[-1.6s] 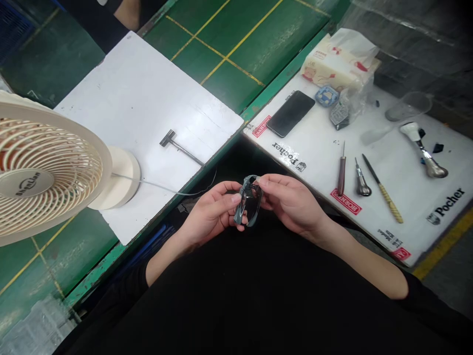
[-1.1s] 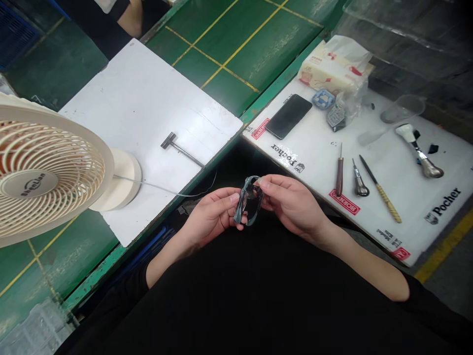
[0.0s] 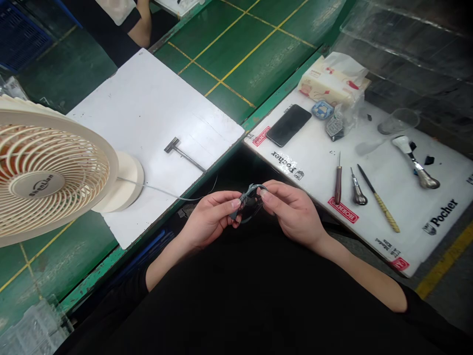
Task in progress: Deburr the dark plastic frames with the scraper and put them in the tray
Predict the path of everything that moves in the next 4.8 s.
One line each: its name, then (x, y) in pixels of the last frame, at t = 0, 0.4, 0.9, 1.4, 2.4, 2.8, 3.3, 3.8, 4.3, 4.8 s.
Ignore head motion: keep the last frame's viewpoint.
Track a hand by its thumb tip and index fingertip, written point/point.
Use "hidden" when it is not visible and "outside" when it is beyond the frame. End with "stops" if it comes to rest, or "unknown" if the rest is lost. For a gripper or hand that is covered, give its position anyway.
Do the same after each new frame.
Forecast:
left hand: (244, 201)/(244, 198) (239, 205)/(243, 189) (239, 197)/(238, 193) (242, 208)/(240, 193) (244, 212)/(237, 194) (238, 204)/(237, 191) (239, 205)/(237, 189) (242, 211)/(233, 190) (239, 207)/(232, 189) (238, 204)/(234, 189)
right hand: (260, 193)/(255, 200) (263, 189)/(258, 196) (257, 199)/(254, 206) (257, 192)/(252, 197) (254, 192)/(254, 203) (246, 208)/(249, 196) (252, 203)/(250, 194) (250, 209)/(253, 210) stops

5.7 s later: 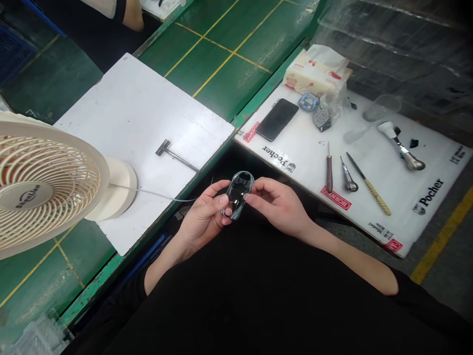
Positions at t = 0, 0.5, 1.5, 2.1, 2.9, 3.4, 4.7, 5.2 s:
dark plastic frame: (238, 195) (239, 199) (240, 208) (239, 208) (241, 206) (240, 206) (240, 197) (242, 198)
left hand: (232, 196)/(229, 184) (240, 208)/(242, 191) (236, 211)/(239, 213) (235, 211)/(238, 213) (236, 208)/(240, 191) (234, 203)/(243, 190) (242, 212)/(235, 189) (237, 210)/(241, 193)
right hand: (240, 196)/(249, 199) (245, 197)/(253, 204) (248, 200)/(250, 208) (245, 206)/(246, 198) (246, 201)/(244, 190) (248, 195)/(248, 190) (263, 188)/(258, 179) (252, 175)/(246, 176)

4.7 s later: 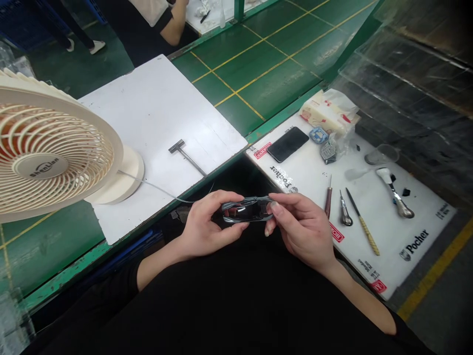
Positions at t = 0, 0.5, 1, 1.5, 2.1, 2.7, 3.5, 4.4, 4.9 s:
dark plastic frame: (248, 209) (248, 211) (241, 205) (242, 207) (244, 203) (245, 207) (235, 227) (239, 231) (238, 232)
left hand: (245, 224)/(245, 201) (243, 221)/(247, 205) (240, 217)/(235, 198) (243, 220)/(236, 200) (242, 211)/(237, 198) (243, 215)/(238, 199) (239, 234)/(231, 225) stops
right hand: (272, 205)/(268, 196) (263, 191)/(256, 190) (254, 193)/(249, 193) (255, 193)/(248, 197) (249, 204)/(248, 193) (251, 208)/(255, 185) (236, 228)/(241, 229) (243, 242)/(251, 241) (247, 233)/(248, 233)

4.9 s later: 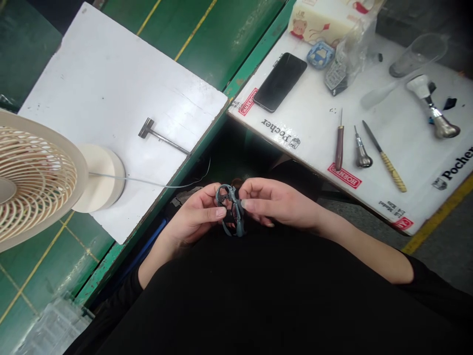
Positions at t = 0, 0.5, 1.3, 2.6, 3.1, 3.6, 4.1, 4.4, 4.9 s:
dark plastic frame: (230, 209) (227, 210) (233, 212) (237, 182) (245, 194) (244, 199) (229, 193) (226, 199) (227, 202)
left hand: (229, 212)/(225, 203) (228, 209)/(228, 200) (242, 219)/(229, 208) (242, 204)/(237, 176) (242, 222)/(239, 183) (243, 231)/(244, 184) (240, 218)/(237, 174) (227, 203)/(227, 184) (230, 210)/(227, 193)
right hand: (237, 209)/(243, 206) (231, 204)/(235, 196) (232, 200)/(239, 194) (237, 187)/(242, 156) (222, 223)/(217, 180) (221, 238)/(218, 192) (229, 186)/(225, 166) (229, 181)/(236, 184) (229, 183)/(235, 191)

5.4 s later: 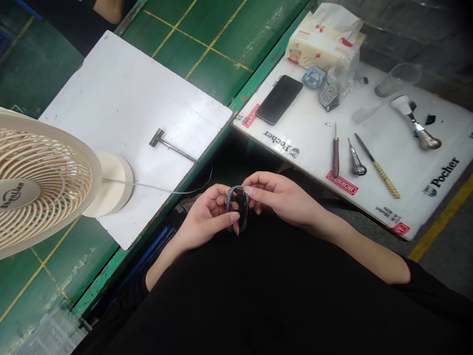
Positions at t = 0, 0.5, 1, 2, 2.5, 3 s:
dark plastic frame: (237, 208) (240, 208) (240, 207) (236, 204) (236, 207) (245, 171)
left hand: (241, 215)/(236, 201) (245, 213)/(239, 199) (245, 208)/(239, 197) (234, 202)/(236, 189) (239, 206)/(238, 193) (243, 193)/(234, 163)
right hand: (241, 190)/(241, 194) (243, 188)/(244, 196) (245, 186)/(244, 195) (244, 195)/(239, 187) (246, 192)/(243, 183) (256, 160)/(256, 155)

